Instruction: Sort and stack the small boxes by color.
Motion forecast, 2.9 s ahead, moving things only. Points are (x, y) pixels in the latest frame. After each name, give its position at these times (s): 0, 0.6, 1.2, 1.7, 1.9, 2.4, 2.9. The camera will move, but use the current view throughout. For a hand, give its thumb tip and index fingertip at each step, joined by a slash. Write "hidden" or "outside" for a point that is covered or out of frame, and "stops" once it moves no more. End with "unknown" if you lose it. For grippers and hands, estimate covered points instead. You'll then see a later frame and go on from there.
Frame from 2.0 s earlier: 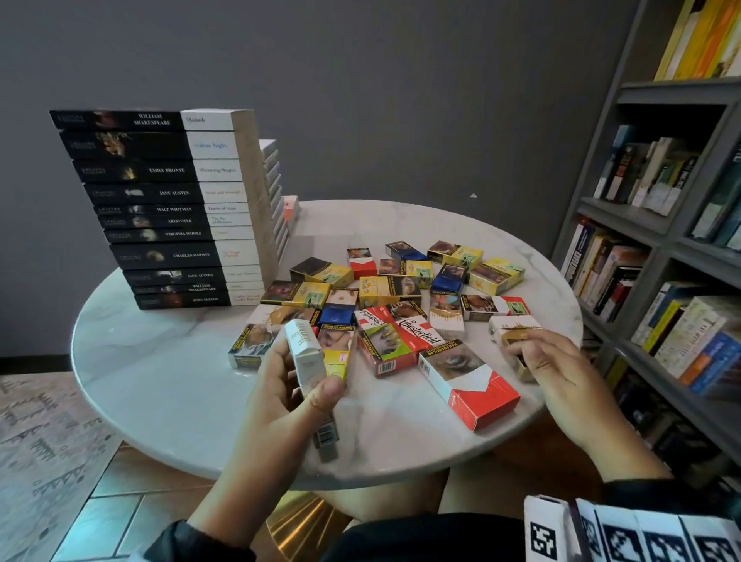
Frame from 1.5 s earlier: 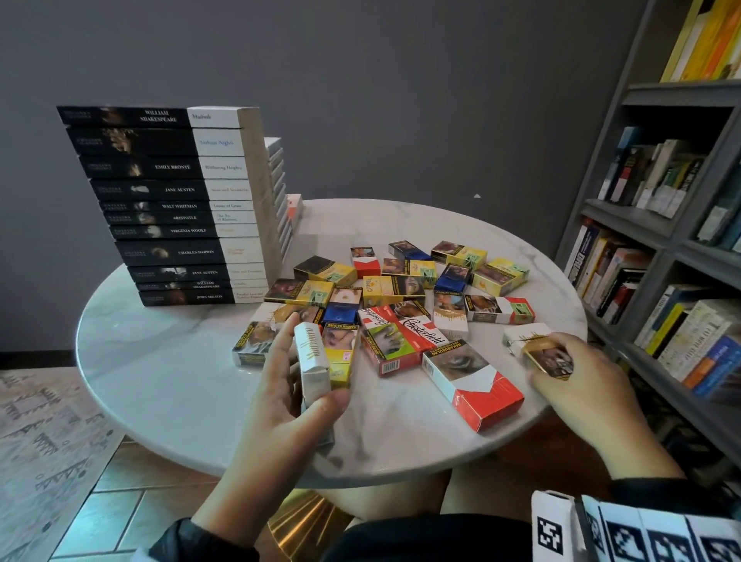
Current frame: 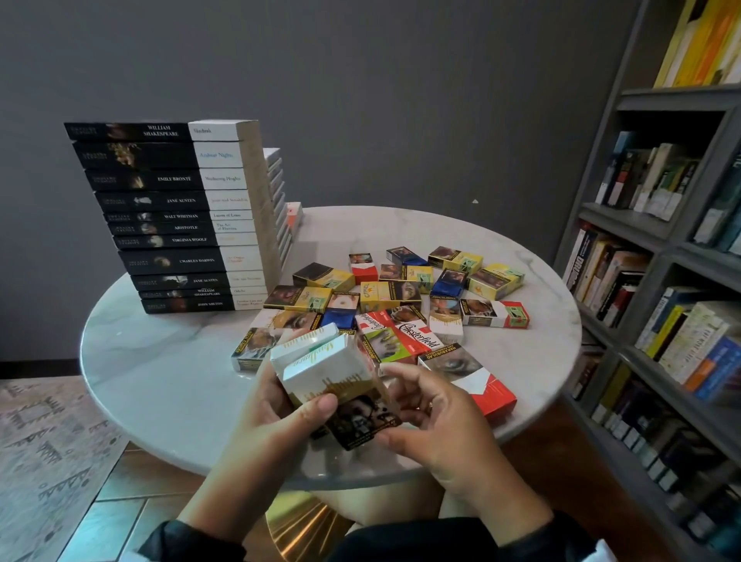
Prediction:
white and gold Marlboro pack: (301, 353) (305, 365) (316, 346) (292, 348) (292, 347) (305, 361) (309, 350)
white and gold Marlboro pack: (342, 394) (350, 378) (330, 383) (323, 385) (323, 384) (340, 379) (317, 383)
red and white Marlboro pack: (472, 378) (472, 378) (472, 378) (472, 378) (457, 382) (426, 366) (348, 379)
left hand: (340, 438)/(328, 347) (349, 430)/(326, 340) (376, 448)/(325, 325) (344, 408)/(305, 345) (337, 401)/(305, 350) (372, 430)/(311, 334) (379, 458)/(317, 329)
right hand: (373, 445)/(374, 371) (343, 424)/(365, 395) (321, 438)/(363, 329) (430, 382)/(433, 337) (450, 410)/(478, 331) (412, 388)/(445, 298) (373, 394)/(360, 325)

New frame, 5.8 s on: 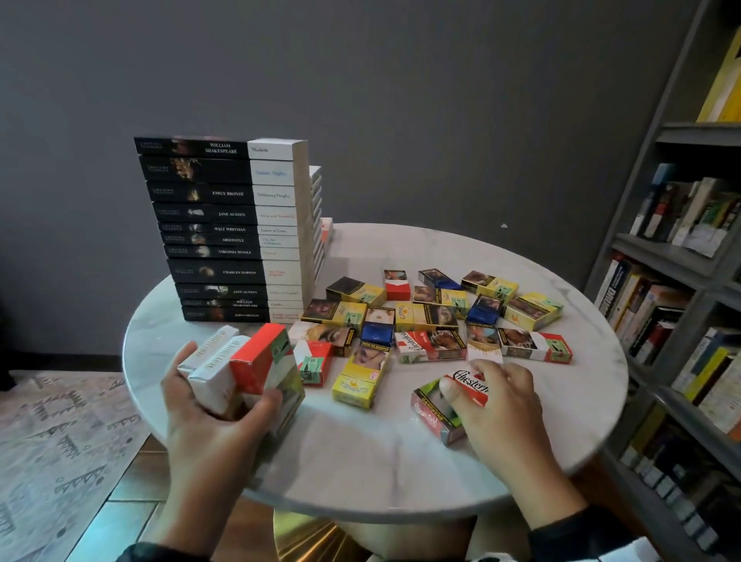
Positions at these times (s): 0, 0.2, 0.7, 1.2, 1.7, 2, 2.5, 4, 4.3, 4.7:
white and gold Marlboro pack: (206, 353) (216, 357) (207, 356) (204, 356) (210, 361) (297, 376) (296, 375) (304, 391) (313, 397) (326, 396)
white and gold Marlboro pack: (223, 377) (233, 380) (226, 376) (221, 377) (224, 382) (311, 407) (313, 407) (326, 406) (341, 404) (354, 399)
red and white Marlboro pack: (269, 377) (275, 378) (261, 373) (256, 375) (263, 383) (346, 410) (348, 412) (358, 410) (374, 411) (384, 405)
red and white Marlboro pack: (309, 362) (309, 362) (301, 355) (286, 329) (404, 365) (403, 409) (375, 403) (383, 409) (400, 411) (409, 402)
left hand: (290, 388)/(200, 334) (285, 401)/(215, 343) (280, 401)/(203, 339) (274, 402)/(196, 338) (299, 407)/(211, 336) (378, 454)/(298, 365) (400, 490)/(277, 339) (375, 476)/(325, 372) (388, 493)/(337, 375) (358, 457)/(336, 380)
right hand: (443, 377)/(469, 357) (421, 334)/(437, 298) (294, 382)/(305, 380) (300, 306)/(313, 297) (434, 327)/(428, 331) (384, 382)/(410, 370) (382, 399)/(368, 361) (423, 428)/(453, 363) (403, 456)/(452, 343) (381, 458)/(408, 353)

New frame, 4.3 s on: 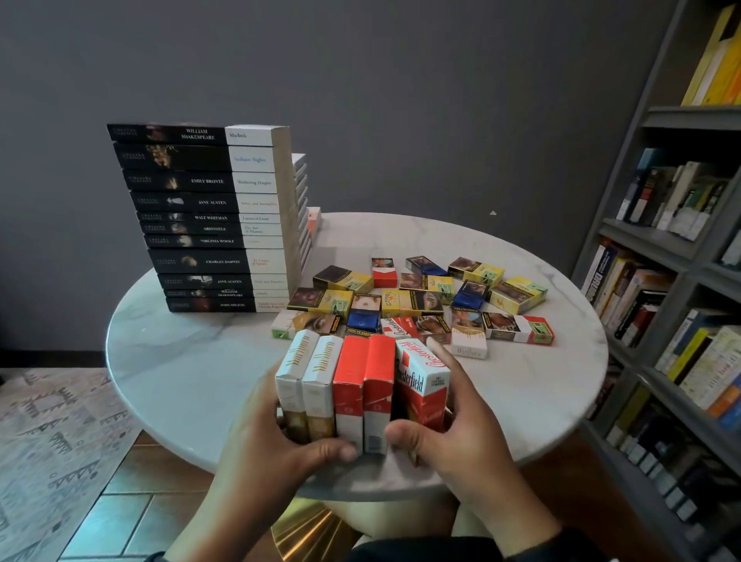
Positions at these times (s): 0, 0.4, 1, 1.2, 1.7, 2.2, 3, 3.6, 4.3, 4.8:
white and gold Marlboro pack: (293, 380) (308, 380) (293, 379) (270, 378) (174, 376) (200, 358) (203, 351) stops
white and gold Marlboro pack: (321, 386) (336, 383) (321, 379) (299, 380) (202, 372) (219, 365) (226, 354) (231, 346) stops
red and white Marlboro pack: (350, 390) (363, 386) (348, 381) (326, 383) (231, 376) (245, 368) (268, 343) stops
red and white Marlboro pack: (379, 390) (391, 384) (376, 381) (355, 386) (260, 377) (272, 370) (270, 358) (269, 349) stops
red Chesterfield pack: (419, 388) (420, 380) (404, 379) (382, 387) (285, 377) (295, 368) (291, 360) stops
yellow Camel pack: (412, 302) (412, 302) (412, 302) (412, 302) (412, 302) (412, 302) (412, 302) (412, 302) (412, 302) (427, 302)
left hand: (368, 470)/(320, 360) (342, 440)/(319, 365) (357, 446)/(309, 375) (336, 457)/(290, 376) (221, 395)/(211, 386) (261, 431)/(212, 350) (322, 386)/(291, 325) (501, 309)/(478, 276) (411, 252)/(399, 246) (411, 310)/(408, 293)
right hand: (381, 434)/(432, 325) (363, 438)/(390, 337) (361, 426)/(409, 319) (344, 414)/(381, 318) (265, 355)/(275, 368) (276, 401)/(298, 324) (425, 332)/(430, 291) (532, 330)/(546, 304) (546, 316)/(551, 300) (544, 318)/(548, 303)

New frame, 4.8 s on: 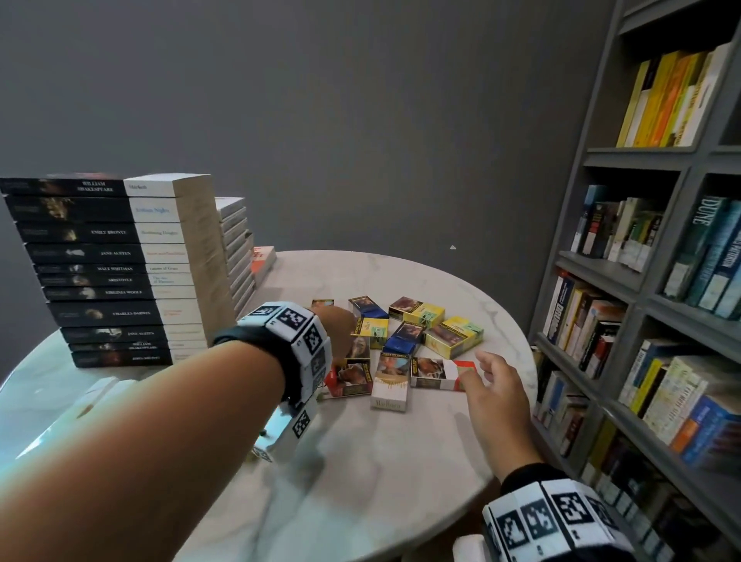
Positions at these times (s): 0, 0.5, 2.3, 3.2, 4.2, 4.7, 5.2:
yellow Camel pack: (357, 348) (354, 340) (514, 352) (523, 357) stops
yellow Camel pack: (454, 336) (454, 336) (466, 331) (500, 344) (493, 353) stops
left hand: (337, 357)/(339, 338) (331, 376)/(329, 347) (472, 365)/(457, 363) (474, 384)/(505, 349) (408, 303)/(412, 283) unknown
right hand: (466, 364)/(473, 347) (468, 368)/(473, 350) (495, 354)/(498, 349) (491, 356)/(491, 349) (478, 363)/(480, 358) (483, 366)/(477, 357) (476, 361)/(482, 354)

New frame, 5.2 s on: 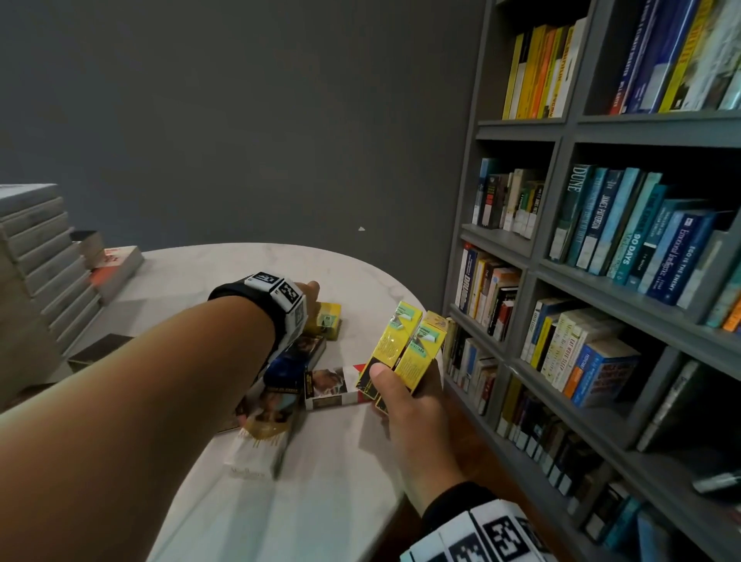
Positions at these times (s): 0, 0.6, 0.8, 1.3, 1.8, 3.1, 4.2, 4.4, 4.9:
yellow Camel pack: (417, 357) (415, 354) (371, 403) (135, 535) (71, 558) (173, 453) (30, 554) (11, 546) outside
yellow Camel pack: (390, 345) (389, 343) (335, 395) (73, 545) outside (141, 474) outside outside outside
yellow Camel pack: (324, 319) (294, 319) (132, 480) outside outside (97, 531) outside outside outside
left hand: (309, 328)/(305, 306) (318, 330)/(289, 278) (209, 452)/(199, 403) outside/(53, 550) outside/(27, 552) (38, 540)/(105, 467) outside outside outside
right hand: (369, 369)/(379, 354) (369, 368)/(379, 353) (309, 430)/(318, 402) outside/(93, 529) outside/(66, 514) outside/(162, 438) outside/(61, 451) outside/(24, 457) outside

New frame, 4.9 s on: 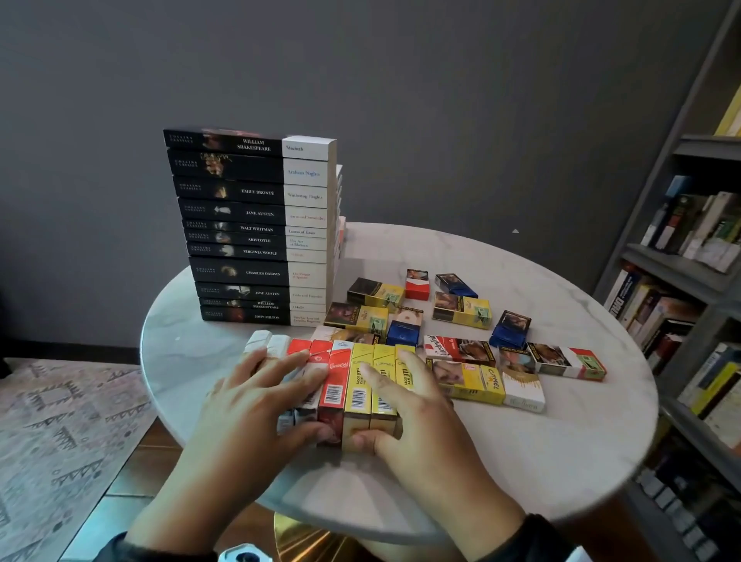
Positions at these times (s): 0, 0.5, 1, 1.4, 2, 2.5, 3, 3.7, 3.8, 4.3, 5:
white and gold Marlboro pack: (255, 346) (223, 362) stops
white and gold Marlboro pack: (277, 349) (255, 346) (255, 346) (255, 346) (255, 346) (255, 346) (255, 346) (255, 346) (255, 346) (255, 346) hidden
red and white Marlboro pack: (298, 350) (283, 345) stops
red and white Marlboro pack: (315, 365) (308, 345) stops
red Chesterfield pack: (335, 386) (328, 345) stops
yellow Camel pack: (406, 371) (395, 388) stops
yellow Camel pack: (359, 390) (345, 385) stops
white and gold cigarette pack: (345, 336) (345, 336) (345, 336) (345, 336) (335, 333) (353, 301) (432, 318) hidden hidden hidden hidden
yellow Camel pack: (357, 317) (357, 317) (357, 317) (357, 317) (357, 317) (357, 317) (357, 317) (356, 308) (356, 310) (360, 306) (333, 291)
left hand: (330, 428)/(324, 379) (320, 431)/(309, 354) (374, 406)/(354, 328) (373, 411)/(367, 342) (373, 413)/(371, 344) (367, 411)/(360, 339) (368, 412)/(361, 341) (370, 402)/(363, 348) (372, 402)/(361, 356) (367, 407)/(357, 342) (358, 342)/(297, 248)
right hand: (349, 427)/(357, 347) (342, 412)/(374, 323) (410, 272)/(416, 241) (356, 338)/(352, 298) (339, 345)/(329, 321) (358, 315)/(351, 292) (442, 321)/(448, 310) (381, 328)/(379, 308) (379, 321)/(377, 305) (375, 328)/(379, 309) (338, 258)/(330, 259)

